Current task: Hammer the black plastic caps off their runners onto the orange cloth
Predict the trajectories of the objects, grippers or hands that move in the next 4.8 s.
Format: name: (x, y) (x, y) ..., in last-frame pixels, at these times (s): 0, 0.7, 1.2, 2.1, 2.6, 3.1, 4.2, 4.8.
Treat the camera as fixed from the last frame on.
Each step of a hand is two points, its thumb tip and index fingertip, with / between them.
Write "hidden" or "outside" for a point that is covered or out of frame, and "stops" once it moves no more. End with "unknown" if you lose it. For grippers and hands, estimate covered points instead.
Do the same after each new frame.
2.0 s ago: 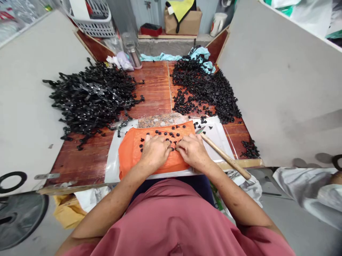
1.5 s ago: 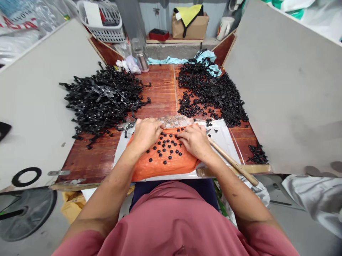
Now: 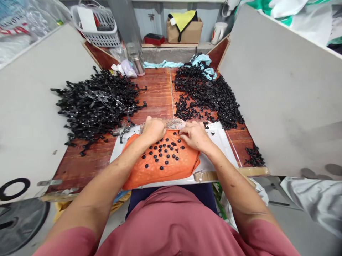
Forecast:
left hand: (164, 128)/(164, 130) (170, 128)/(174, 129) (170, 130)/(169, 132) (174, 139)/(171, 142) (187, 144)/(184, 145) (180, 139)/(178, 142) (132, 144)/(135, 144) (137, 152)/(139, 153)
right hand: (180, 134)/(180, 136) (178, 135)/(177, 135) (180, 132)/(180, 134) (188, 142)/(185, 141) (197, 138)/(195, 139) (186, 131)/(187, 131) (181, 150)/(181, 152) (212, 137)/(211, 136)

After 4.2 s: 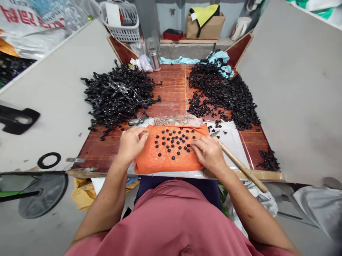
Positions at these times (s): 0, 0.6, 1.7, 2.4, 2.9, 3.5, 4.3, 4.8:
wooden-handled hammer with green head: (236, 161) (236, 161) (236, 161) (236, 161) (236, 161) (236, 161) (236, 161) (226, 152)
left hand: (147, 134)/(150, 134) (151, 142)/(153, 143) (150, 154)/(152, 156) (149, 157)/(150, 154) (150, 156)/(150, 156) (154, 148)/(153, 151) (145, 151)/(147, 153) (142, 149)/(144, 152)
right hand: (193, 145)/(192, 147) (225, 136)/(223, 135) (207, 121)/(206, 121) (170, 147)/(168, 145) (161, 156)/(163, 157) (162, 149)/(165, 151) (173, 147)/(173, 148) (229, 156)/(232, 157)

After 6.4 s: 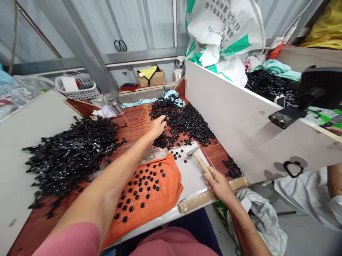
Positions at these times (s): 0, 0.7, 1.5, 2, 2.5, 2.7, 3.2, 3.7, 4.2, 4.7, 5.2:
wooden-handled hammer with green head: (203, 166) (203, 188) (159, 218) (156, 222) (139, 221) (141, 220) (130, 223) (119, 223) (135, 217) (135, 217) (121, 226)
black plastic runner strip: (165, 119) (103, 221) (106, 218) (114, 215) (109, 218) (112, 217) (114, 216) stops
left hand: (166, 124)/(169, 121) (95, 225)/(106, 219) (101, 222)/(105, 228) (109, 220)/(112, 220) (103, 222)/(108, 226) (107, 221)/(111, 224) (109, 221)/(112, 223) (108, 221)/(113, 222) (107, 221)/(112, 223) (108, 221)/(113, 221) (109, 220)/(113, 221)
right hand: (203, 174)/(203, 175) (194, 189)/(200, 181) (164, 230)/(168, 234) (160, 230)/(158, 224) (152, 227)/(140, 210) (153, 226)/(143, 209) (145, 226)/(133, 208) (139, 225)/(126, 207) (149, 222)/(141, 203) (149, 222)/(140, 205) (141, 225)/(128, 209)

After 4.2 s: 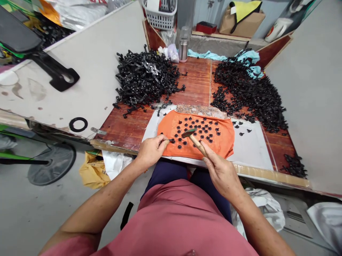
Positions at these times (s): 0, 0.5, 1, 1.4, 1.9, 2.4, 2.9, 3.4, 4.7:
wooden-handled hammer with green head: (201, 148) (199, 149) (189, 148) (190, 147) (189, 148) (210, 161) (205, 167) (205, 167) (199, 154)
black plastic runner strip: (169, 141) (169, 140) (169, 140) (169, 141) (169, 142) (166, 150) (174, 153) stops
left hand: (168, 141)/(167, 145) (167, 141)/(168, 144) (168, 141)/(167, 144) (167, 142)/(167, 144) (165, 142)/(169, 141) (165, 147)/(160, 153) (172, 147)/(169, 156) stops
right hand: (206, 159)/(202, 142) (205, 159)/(199, 144) (198, 158)/(190, 141) (197, 158)/(190, 141) (196, 157)/(190, 140) (214, 172)/(210, 154) (210, 177)/(204, 159) (211, 176)/(205, 159) (208, 166)/(201, 148)

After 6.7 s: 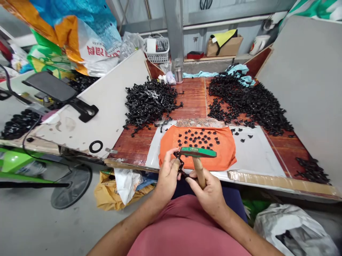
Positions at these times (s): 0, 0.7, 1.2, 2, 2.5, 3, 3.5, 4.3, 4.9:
wooden-handled hammer with green head: (199, 169) (218, 180) (216, 181) (192, 152) (194, 151) (201, 152) (196, 150) (193, 149) (208, 154)
black plastic runner strip: (181, 166) (171, 155) (173, 156) (171, 157) (171, 158) (171, 158) (171, 159) (169, 160) (169, 151)
left hand: (181, 158)/(179, 150) (173, 146)/(172, 147) (174, 147)/(174, 148) (172, 148)/(174, 144) (172, 147)/(173, 145) (173, 147)/(174, 148) (173, 149)/(174, 148) (173, 149)/(172, 144) (173, 151)/(170, 155)
right hand: (188, 178)/(190, 178) (217, 188)/(213, 178) (213, 188)/(209, 178) (201, 160)/(190, 144) (201, 158)/(190, 143) (208, 162)/(200, 145) (204, 159)/(195, 143) (199, 158)/(190, 144) (215, 166)/(206, 149)

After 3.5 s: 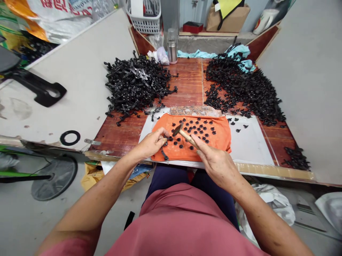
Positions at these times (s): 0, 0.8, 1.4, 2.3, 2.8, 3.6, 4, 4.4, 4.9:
wooden-handled hammer with green head: (192, 142) (188, 140) (205, 146) (206, 151) (237, 144) (274, 106) (269, 127) (226, 150) (216, 168)
black plastic runner strip: (164, 151) (162, 151) (162, 143) (183, 166) (183, 168) hidden hidden hidden hidden
black plastic runner strip: hidden hidden hidden hidden hidden hidden (248, 128) (194, 155) (169, 147)
left hand: (166, 140)/(168, 138) (165, 140)/(165, 135) (166, 143)/(163, 146) (177, 162)/(181, 161) (179, 161)/(179, 162) (182, 148)/(179, 143) (212, 140)/(214, 135) (194, 151)/(193, 151) (169, 141)/(168, 150)
right hand: (200, 152)/(191, 134) (194, 150)/(185, 135) (212, 158)/(203, 140) (195, 158)/(195, 156) (230, 150)/(227, 149) (268, 112)/(266, 112) (258, 131)/(250, 134) (215, 157)/(207, 149) (212, 176)/(207, 168)

